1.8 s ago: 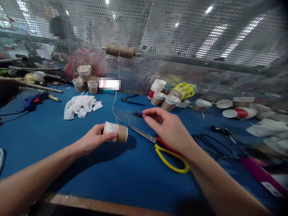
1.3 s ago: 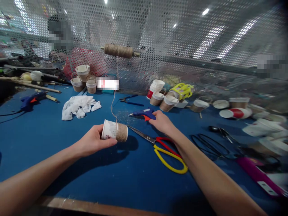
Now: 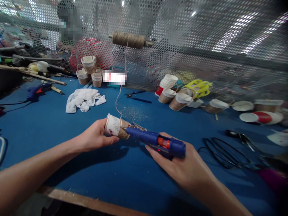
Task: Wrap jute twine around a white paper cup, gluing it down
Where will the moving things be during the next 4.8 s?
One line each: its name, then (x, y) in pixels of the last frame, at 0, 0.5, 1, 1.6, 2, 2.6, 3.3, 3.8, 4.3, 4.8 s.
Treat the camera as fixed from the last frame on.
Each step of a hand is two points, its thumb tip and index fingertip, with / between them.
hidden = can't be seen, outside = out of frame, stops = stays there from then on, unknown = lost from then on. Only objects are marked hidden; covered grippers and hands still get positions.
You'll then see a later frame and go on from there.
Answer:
white paper cup partly wrapped in twine: (117, 127) (117, 127) (117, 126) (118, 127) (118, 128) (118, 129) (120, 131) (120, 129) (120, 129) (121, 132)
blue hot glue gun: (158, 142) (157, 144) (158, 148) (161, 146) (159, 149) (163, 143) (165, 143) (157, 122) (153, 112) (154, 114)
strand of jute twine: (117, 103) (117, 103) (117, 103) (117, 103) (117, 103) (117, 103) (117, 103) (117, 103) (117, 103) (131, 102)
left hand: (120, 139)/(124, 127) (120, 140)/(124, 128) (119, 139)/(124, 129) (120, 140)/(123, 132) (120, 141)/(125, 129) (118, 141)/(124, 132) (120, 144)/(127, 129) (121, 143)/(127, 129) (122, 143)/(124, 132) (121, 145)/(123, 134)
right hand: (147, 145)/(151, 148) (149, 146)/(152, 151) (151, 149)/(154, 155) (151, 148)/(155, 153) (151, 152)/(156, 157) (153, 145)/(156, 150) (154, 146)/(157, 152) unknown

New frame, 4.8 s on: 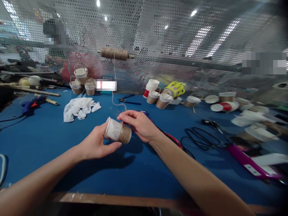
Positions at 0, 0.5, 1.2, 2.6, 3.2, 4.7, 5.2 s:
white paper cup partly wrapped in twine: (118, 131) (119, 135) (120, 136) (117, 124) (117, 124) (116, 122) (114, 120)
strand of jute twine: (123, 106) (128, 104) (123, 108) (113, 100) stops
left hand: (120, 142)/(120, 133) (119, 147)/(118, 138) (117, 148)/(120, 141) (99, 112)/(98, 115) (102, 115)/(101, 117) (118, 132)/(120, 125) (118, 132)/(116, 123)
right hand: (118, 115)/(117, 119) (123, 116)/(126, 121) (120, 121)/(123, 126) (122, 128)/(121, 122) (123, 125)/(118, 123) (120, 129)/(117, 124) (120, 130)/(119, 125)

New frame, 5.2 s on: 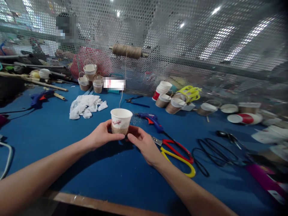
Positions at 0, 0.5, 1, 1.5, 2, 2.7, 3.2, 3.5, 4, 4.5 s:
white paper cup partly wrapped in twine: (121, 122) (115, 114) (114, 108) (118, 112) (121, 117) (121, 120) (122, 121) (122, 122) (122, 121) (121, 120)
scissors with red and yellow handles: (164, 146) (164, 146) (162, 147) (169, 137) (154, 143) (155, 145) stops
left hand: (125, 137)/(123, 126) (118, 128)/(114, 115) (115, 117)/(113, 111) (117, 119)/(115, 115) (123, 128)/(118, 118) (123, 132)/(117, 119) (123, 134)/(116, 119) (122, 126)/(118, 120) (122, 123)/(121, 123) (122, 122)/(119, 121)
right hand: (127, 134)/(126, 128) (164, 130)/(159, 123) (160, 152)/(156, 142) (162, 154)/(154, 124) (139, 148)/(147, 130) (140, 147)/(148, 131) (142, 144)/(148, 136) stops

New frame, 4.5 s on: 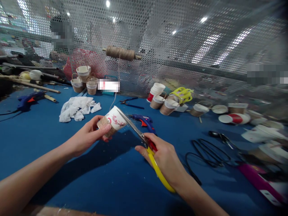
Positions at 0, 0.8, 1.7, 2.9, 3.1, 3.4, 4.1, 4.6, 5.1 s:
left hand: (112, 124)/(111, 122) (115, 129)/(111, 123) (116, 134)/(110, 122) (115, 128)/(111, 114) (115, 130)/(111, 114) (115, 130)/(110, 114) (110, 121)/(117, 129) (110, 121)/(115, 127) (112, 121)/(114, 126)
right hand: (135, 146)/(141, 140) (136, 146)/(141, 140) (134, 147)/(140, 140) (133, 151)/(140, 139) (132, 150)/(140, 139) (133, 148)/(140, 142) (132, 152)/(141, 137) (134, 148)/(140, 142) (133, 150)/(139, 140)

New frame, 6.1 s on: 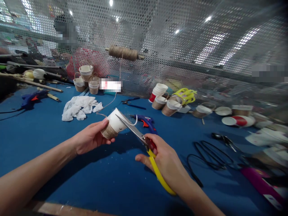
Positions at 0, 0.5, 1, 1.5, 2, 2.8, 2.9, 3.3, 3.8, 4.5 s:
left hand: (110, 119)/(118, 127) (111, 120)/(115, 124) (111, 120)/(115, 124) (113, 122)/(116, 124) (108, 117)/(116, 127) (110, 120)/(114, 126) (110, 120)/(113, 125) (116, 126)/(117, 128) (112, 123)/(116, 124) (116, 130)/(113, 130)

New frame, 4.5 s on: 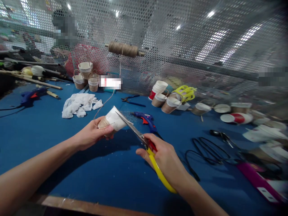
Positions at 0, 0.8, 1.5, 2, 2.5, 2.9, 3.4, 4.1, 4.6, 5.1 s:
left hand: (116, 126)/(113, 127) (115, 134)/(114, 131) (114, 133)/(113, 129) (114, 133)/(113, 128) (111, 119)/(113, 127) (114, 122)/(112, 127) (107, 112)/(115, 124) (111, 118)/(111, 124) (111, 116)/(116, 125) (112, 119)/(114, 123)

